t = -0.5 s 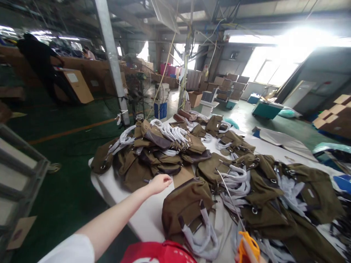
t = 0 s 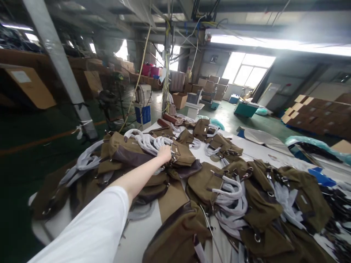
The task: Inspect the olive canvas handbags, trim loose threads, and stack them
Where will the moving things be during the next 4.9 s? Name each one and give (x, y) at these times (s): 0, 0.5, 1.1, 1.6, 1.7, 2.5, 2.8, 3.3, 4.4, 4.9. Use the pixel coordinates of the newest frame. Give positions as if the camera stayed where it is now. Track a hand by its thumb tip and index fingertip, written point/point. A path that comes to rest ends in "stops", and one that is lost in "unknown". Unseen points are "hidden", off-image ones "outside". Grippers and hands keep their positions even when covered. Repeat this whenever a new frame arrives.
olive canvas handbag: (182, 154) (185, 160) outside outside outside outside outside outside hidden outside
left hand: (170, 152)/(171, 151) (177, 154)/(178, 151) (191, 239)/(179, 218) outside outside outside outside outside unknown

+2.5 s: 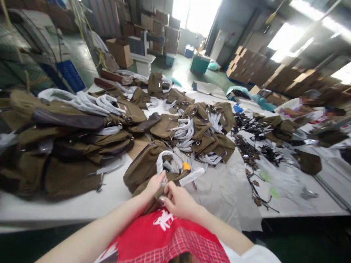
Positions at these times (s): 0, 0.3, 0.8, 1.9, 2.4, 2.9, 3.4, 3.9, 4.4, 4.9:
orange air blow gun: (186, 167) (186, 167) (186, 167) (188, 170) (193, 166) (198, 160) (205, 154) (205, 154) (193, 157) (183, 159)
olive canvas handbag: (159, 194) (161, 187) (165, 188) hidden (33, 212) (29, 199) (24, 183) (138, 160) (140, 156) (137, 160)
right hand: (165, 201)/(166, 196) (163, 199)/(163, 199) (190, 173)/(185, 171) (189, 169)/(188, 170) unknown

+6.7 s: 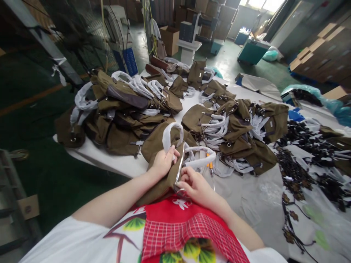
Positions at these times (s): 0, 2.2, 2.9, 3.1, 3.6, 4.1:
orange air blow gun: (211, 164) (208, 155) (189, 160) (196, 163) (209, 157) (233, 154)
olive canvas handbag: (165, 179) (95, 157) (99, 151) (79, 156) (59, 152) (161, 143)
left hand: (176, 145)/(179, 156) (59, 148)/(57, 143) (71, 154)/(73, 147) (33, 156)/(34, 153) (2, 162)/(16, 153) (165, 163)/(168, 150)
right hand: (177, 184)/(180, 180) (209, 160)/(209, 162) (183, 172)/(180, 168) (186, 180)/(183, 176) (206, 163)/(206, 169) (231, 153)/(227, 158)

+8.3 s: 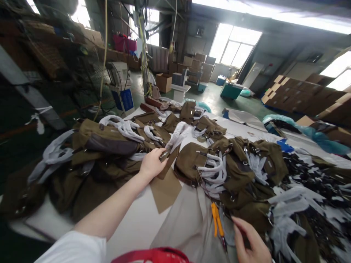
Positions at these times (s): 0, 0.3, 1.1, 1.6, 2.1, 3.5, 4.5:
orange air blow gun: (216, 217) (216, 217) (216, 217) (216, 217) (216, 217) (217, 221) (224, 258)
olive canvas handbag: (167, 157) outside outside outside outside (91, 245) (87, 224)
left hand: (167, 159)/(166, 152) (171, 239)/(170, 205) outside outside outside (52, 261)/outside (44, 259)/(37, 260)
right hand: (237, 235)/(234, 225) (183, 255)/(183, 237) outside outside (196, 249)/(198, 247) (220, 228)/(219, 224) outside

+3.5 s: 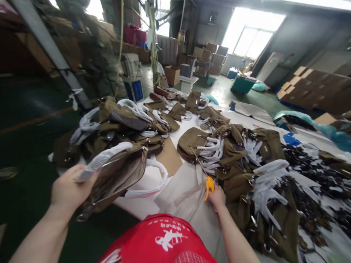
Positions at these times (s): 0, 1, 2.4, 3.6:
orange air blow gun: (210, 187) (208, 200) (206, 189) (200, 198)
olive canvas handbag: (116, 178) (112, 171) (150, 177) (150, 177)
olive canvas handbag: (169, 122) (169, 122) (171, 128) (161, 207)
left hand: (98, 171)/(92, 175) (90, 178)/(86, 177) (175, 113)/(174, 115) (165, 177)/(166, 195)
right hand: (210, 190)/(210, 189) (199, 207)/(208, 219) (207, 180)/(208, 183) (168, 219)/(171, 206)

